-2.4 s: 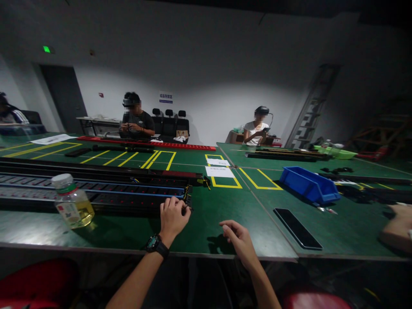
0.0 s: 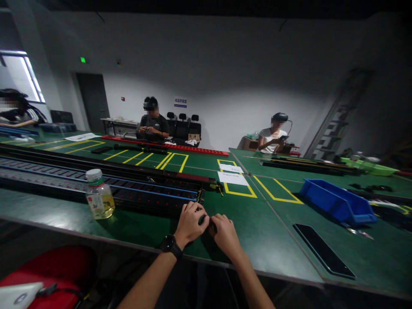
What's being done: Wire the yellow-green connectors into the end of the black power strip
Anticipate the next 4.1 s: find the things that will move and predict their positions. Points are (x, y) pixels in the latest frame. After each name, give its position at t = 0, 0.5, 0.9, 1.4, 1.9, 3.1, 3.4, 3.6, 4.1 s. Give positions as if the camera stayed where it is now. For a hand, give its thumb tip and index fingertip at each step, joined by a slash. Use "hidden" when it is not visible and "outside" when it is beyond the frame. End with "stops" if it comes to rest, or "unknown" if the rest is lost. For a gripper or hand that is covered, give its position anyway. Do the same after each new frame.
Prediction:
gray notched metal bracket: (212, 225) (251, 227) (249, 224) (251, 224) stops
left hand: (206, 217)/(207, 218) (200, 214)/(203, 211) (197, 213)/(201, 209) (200, 213)/(201, 211) (201, 213)/(201, 211) stops
right hand: (213, 226)/(209, 226) (254, 229)/(252, 230) (247, 230)/(248, 221) (247, 232)/(248, 223) stops

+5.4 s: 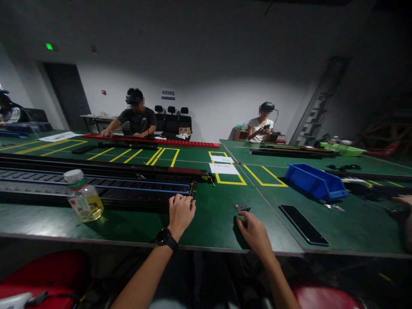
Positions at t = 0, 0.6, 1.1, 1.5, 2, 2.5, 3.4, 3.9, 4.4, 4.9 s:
gray square plate with a hole: hidden hidden hidden hidden hidden (208, 178) (213, 180) (219, 192) stops
yellow-green wire: hidden hidden hidden hidden hidden hidden (192, 188) (190, 193) (202, 196) (200, 197)
left hand: (193, 201)/(194, 202) (200, 209)/(204, 206) (192, 203)/(194, 200) (193, 207)/(195, 204) stops
right hand: (239, 218)/(237, 216) (239, 217)/(237, 215) (238, 218)/(236, 215) (222, 213)/(216, 213) (200, 188)/(198, 185) (210, 186)/(207, 184) (212, 186)/(218, 185) (185, 189)/(185, 190) (213, 195)/(211, 197) (194, 181)/(192, 179)

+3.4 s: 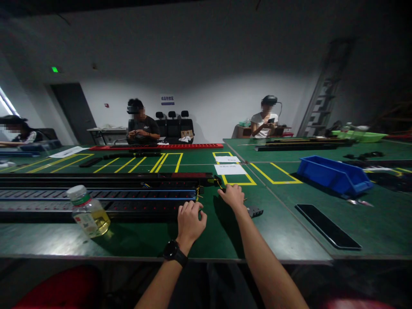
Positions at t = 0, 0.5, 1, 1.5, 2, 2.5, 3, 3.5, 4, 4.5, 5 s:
gray square plate with a hole: (220, 183) (227, 196) (227, 196) (227, 196) (227, 191) (232, 194) (237, 196) stops
yellow-green wire: (198, 194) (196, 199) (209, 202) stops
right hand: (219, 189)/(225, 187) (191, 195)/(191, 196) (221, 199)/(219, 201) (200, 185)/(198, 184) (234, 188)/(232, 189) (214, 188)/(213, 188) (198, 183)/(198, 184) (195, 181)/(195, 182) (193, 184)/(192, 184) unknown

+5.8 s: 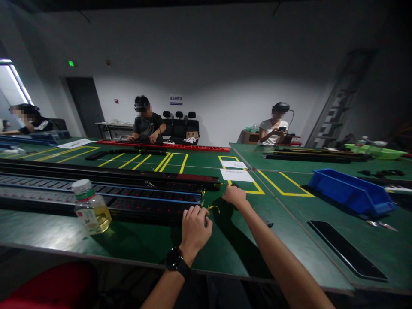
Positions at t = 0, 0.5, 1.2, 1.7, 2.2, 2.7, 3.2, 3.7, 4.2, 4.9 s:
right hand: (225, 194)/(227, 192) (212, 205)/(210, 204) (225, 198)/(223, 199) stops

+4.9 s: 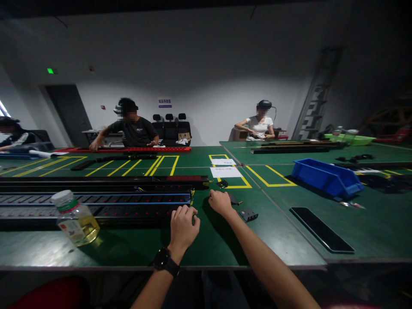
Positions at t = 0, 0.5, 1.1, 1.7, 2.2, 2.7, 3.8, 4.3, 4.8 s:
gray square plate with a hole: (233, 201) (233, 201) (233, 201) (233, 201) (233, 201) hidden (230, 199) (229, 197) (236, 190)
right hand: (213, 197)/(212, 198) (213, 197)/(212, 197) (213, 197)/(212, 198) (213, 198)/(212, 198) (213, 198)/(212, 198) (214, 198)/(213, 200) (231, 207)/(226, 193) (229, 203)/(228, 191) (233, 193)/(233, 184)

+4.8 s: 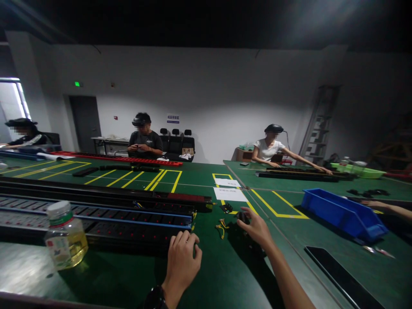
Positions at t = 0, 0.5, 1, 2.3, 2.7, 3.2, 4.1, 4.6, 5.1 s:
gray square plate with a hole: (244, 218) (257, 225) (264, 227) stops
black metal end plate: (227, 208) (227, 208) (226, 208) (232, 222) (231, 211) (211, 230) (218, 217) (227, 218) (227, 208)
right hand: (240, 221)/(240, 210) (256, 224)/(255, 220) (230, 214)/(226, 207) (232, 219)/(234, 221) (233, 208)/(232, 212) (214, 222)/(213, 224) (224, 211)/(224, 214) (233, 212)/(233, 215) (232, 204)/(230, 205)

